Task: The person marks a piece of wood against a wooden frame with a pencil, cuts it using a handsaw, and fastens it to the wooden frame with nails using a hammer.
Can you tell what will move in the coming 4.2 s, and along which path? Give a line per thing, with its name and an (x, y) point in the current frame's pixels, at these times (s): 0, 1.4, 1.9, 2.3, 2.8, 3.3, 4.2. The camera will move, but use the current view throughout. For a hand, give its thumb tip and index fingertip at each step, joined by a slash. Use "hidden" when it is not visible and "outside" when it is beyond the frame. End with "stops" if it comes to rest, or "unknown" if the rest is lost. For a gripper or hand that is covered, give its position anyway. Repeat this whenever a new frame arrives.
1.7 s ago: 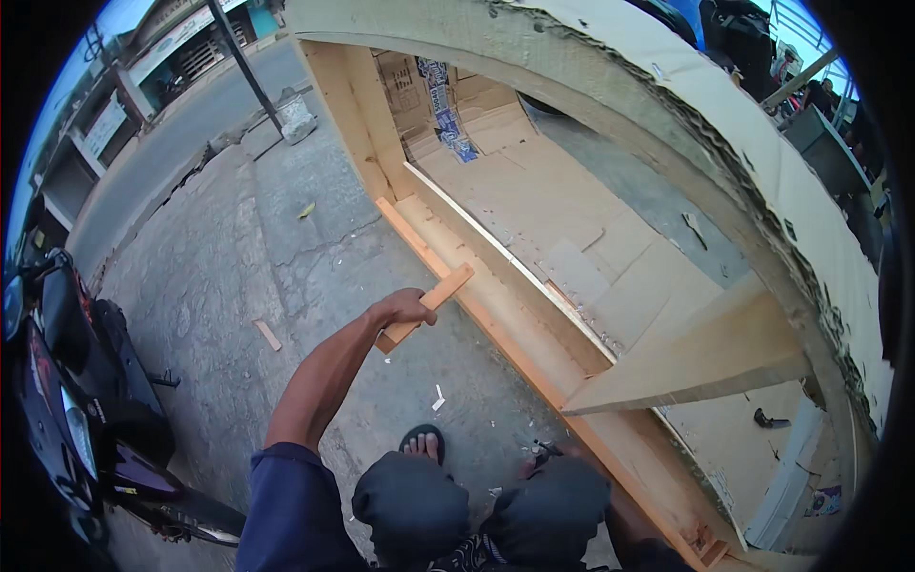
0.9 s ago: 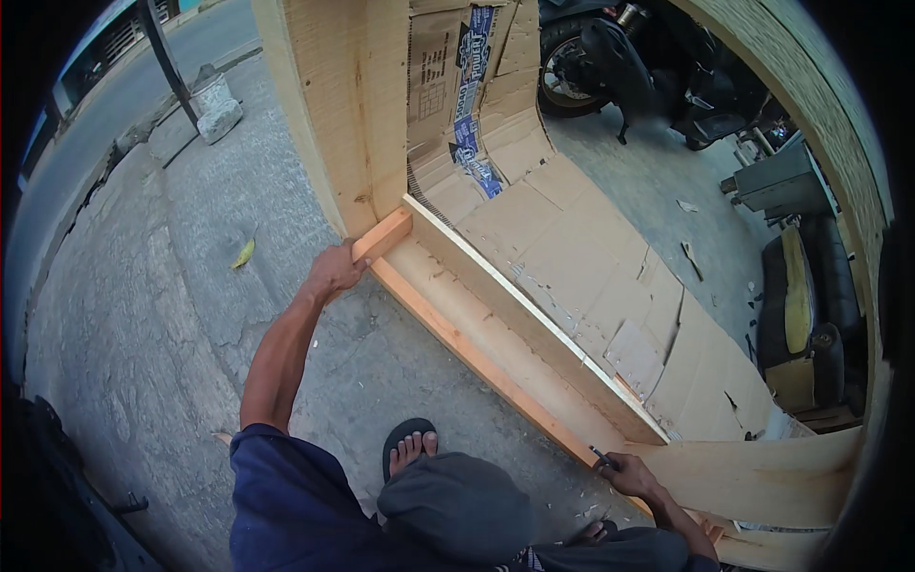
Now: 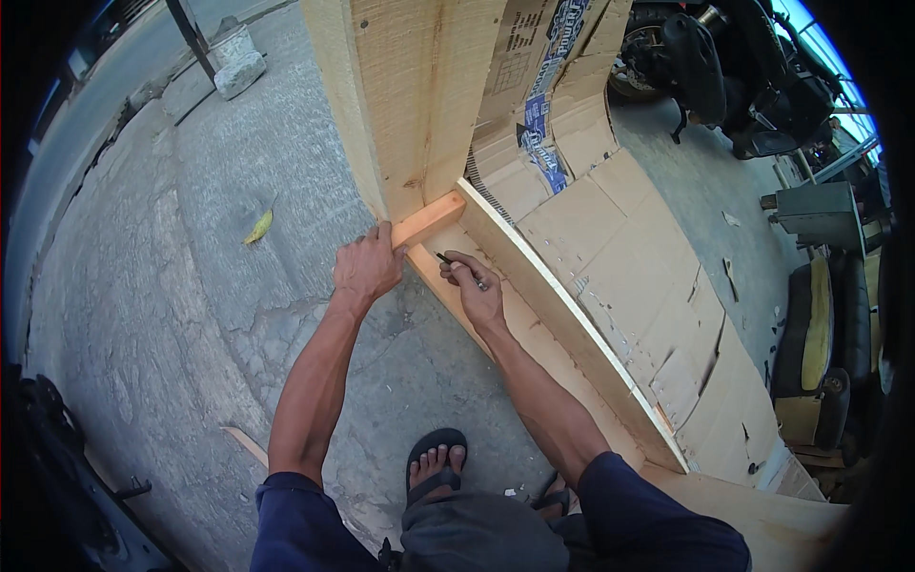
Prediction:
short orange wood block: (410, 230) (408, 251) (412, 253) (411, 254) (415, 252) (405, 250) (403, 249)
dark pencil: (457, 269) (472, 282) (481, 296) (478, 290) (475, 268) (464, 274) (449, 265)
left hand: (402, 248)/(383, 235) (405, 265)/(385, 247) (416, 284)/(405, 241) (418, 281)/(404, 236) (417, 274)/(399, 235) (410, 274)/(391, 233) (410, 267)/(413, 234)
right hand: (452, 262)/(442, 259) (458, 267)/(448, 263) (467, 282)/(458, 277) (467, 276)/(459, 270) (468, 257)/(458, 258) (476, 270)/(461, 265) (448, 266)/(444, 255)

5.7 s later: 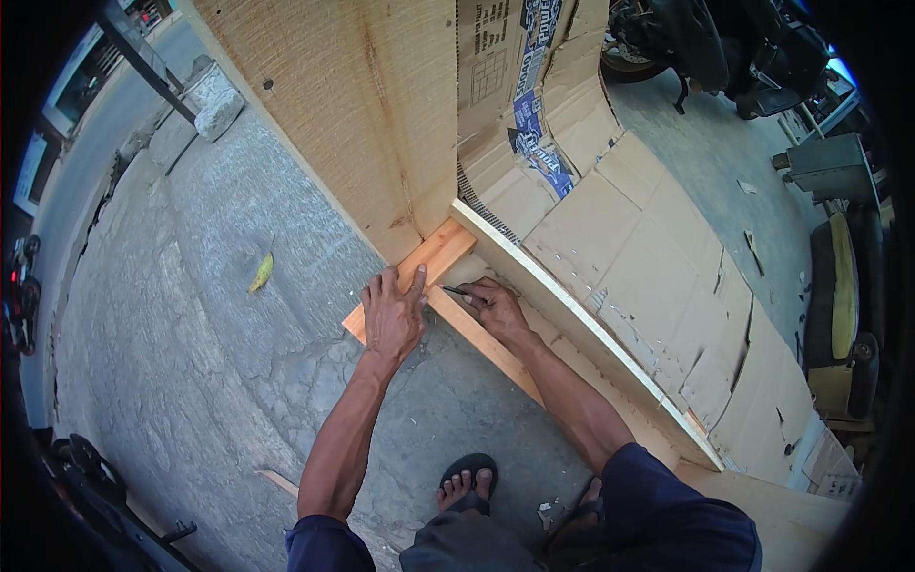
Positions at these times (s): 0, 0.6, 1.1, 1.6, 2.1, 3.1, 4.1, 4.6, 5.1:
short orange wood block: (410, 277) (408, 281) (405, 281) (497, 387) (607, 408) (698, 539) (744, 476) (752, 485) (757, 484)
dark pencil: (466, 295) (458, 283) (496, 316) (586, 502) (596, 569) (596, 569) hidden hidden hidden
left hand: (420, 299)/(421, 266) (417, 299)/(418, 266) (415, 302)/(414, 270) (484, 378)/(502, 376) (608, 418)/(604, 393) (703, 542)/(706, 524) (760, 470)/(752, 463) (752, 492)/(759, 471) (750, 495)/(763, 471)
right hand: (466, 295)/(459, 285) (447, 285)/(440, 274) (494, 317)/(486, 309) (593, 496)/(587, 487) (637, 538)/(640, 520) outside outside outside outside

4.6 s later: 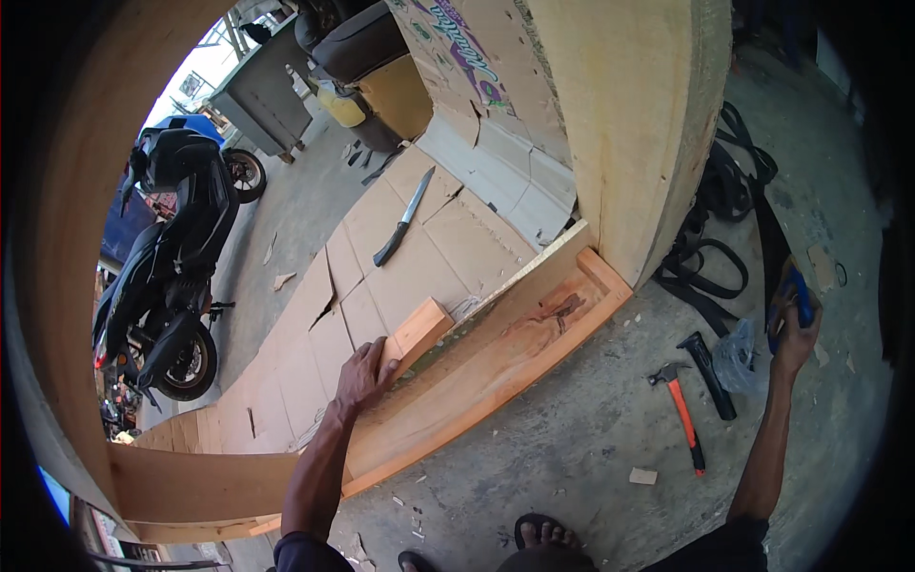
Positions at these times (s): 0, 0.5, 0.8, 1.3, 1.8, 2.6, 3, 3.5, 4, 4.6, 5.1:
short orange wood block: (399, 347) (401, 334) (423, 338) (413, 344) (419, 341) (417, 343) (424, 342) (408, 344) (413, 344) (426, 339) (422, 339)
handsaw with blue handle: (776, 257) (711, 519) (457, 522) (403, 505) (395, 495) (368, 443) (368, 445) (402, 491) (399, 524) (354, 403) (359, 414)
left hand: (395, 357)/(382, 336) (408, 353)/(388, 322) (417, 353)/(398, 328) (410, 347)/(397, 338) (411, 345)/(399, 340) (406, 346)/(398, 345) (407, 344)/(399, 342) (408, 341)/(399, 339) (403, 341)/(396, 339) (420, 341)/(410, 339) (417, 346)/(406, 343)
right hand: (788, 298)/(795, 288) outside/(730, 546) outside/(588, 528) (498, 542)/(501, 499) (513, 543)/(512, 498) (467, 503)/(471, 456) (470, 501)/(471, 453) (499, 527)/(502, 490) (506, 551)/(504, 516) (459, 457)/(459, 411) (466, 466)/(466, 420)

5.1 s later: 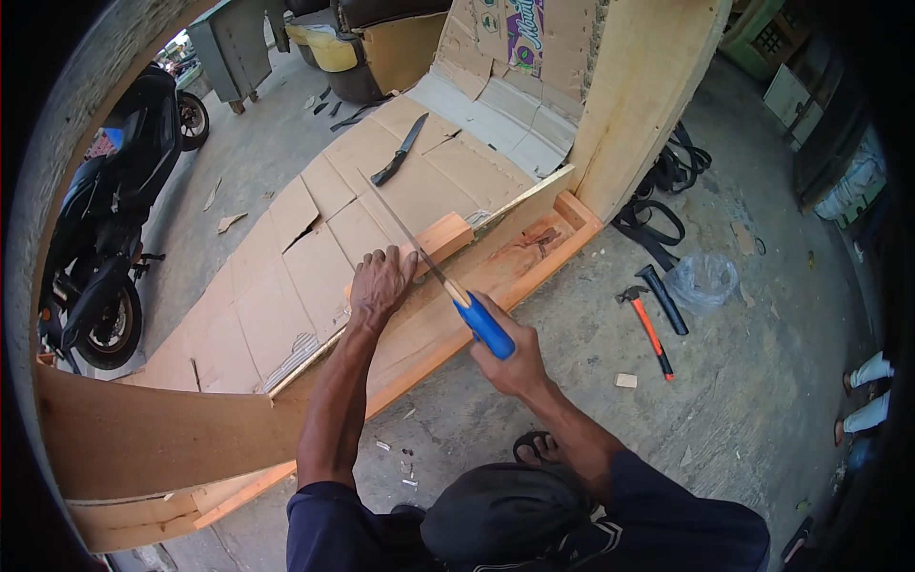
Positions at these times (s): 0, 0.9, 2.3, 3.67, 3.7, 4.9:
handsaw with blue handle: (435, 270) (456, 298) (495, 358) (423, 245) (418, 236) (450, 294)
right hand: (495, 360)/(492, 311) (505, 383)/(503, 334) (539, 422)/(537, 373) (504, 355)/(505, 310) (495, 347)/(496, 302) (501, 388)/(501, 334)

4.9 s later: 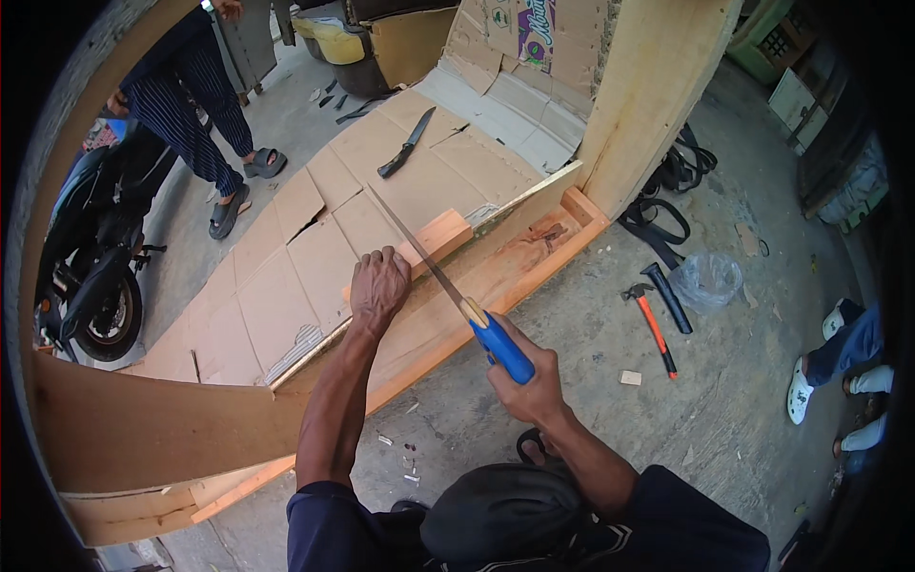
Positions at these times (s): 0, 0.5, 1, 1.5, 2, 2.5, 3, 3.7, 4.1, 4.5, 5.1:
short orange wood block: (412, 255) (413, 258) (406, 259) (449, 253) (803, 268) outside outside outside outside outside outside
handsaw with blue handle: (452, 289) (429, 265) (473, 341) (564, 359) hidden hidden hidden hidden hidden hidden hidden
left hand: (394, 255)/(386, 259) (397, 259)/(390, 261) (389, 257)/(383, 257) (443, 250)/(427, 257) (803, 222)/(761, 240) unknown
right hand: (502, 385)/(502, 330) (481, 358)/(480, 309) (516, 416)/(515, 362) (620, 444)/(626, 383) unknown

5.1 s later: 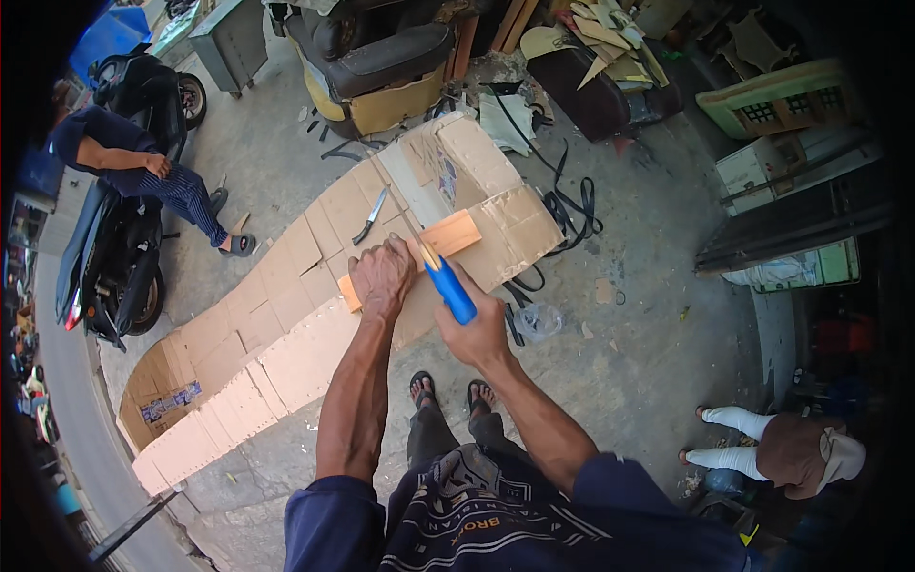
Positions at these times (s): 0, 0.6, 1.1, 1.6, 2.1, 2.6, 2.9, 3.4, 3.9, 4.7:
short orange wood block: (410, 259) (395, 268) (400, 265) (406, 263) (405, 256) (398, 262) (404, 262) (408, 252) (390, 261) (392, 261)
handsaw with blue handle: (422, 245) (483, 376) (482, 363) (454, 307) (418, 248) (418, 268) (440, 292) (421, 247) (448, 326) (439, 308)
right hand: (459, 329)/(462, 281) (516, 431)/(513, 388) (513, 419)/(510, 373) (494, 386)/(490, 341) (477, 369)/(479, 322) (462, 360)/(464, 315) (473, 364)/(475, 317) (454, 337)/(452, 291) (480, 390)/(479, 344) (474, 371)/(473, 324)

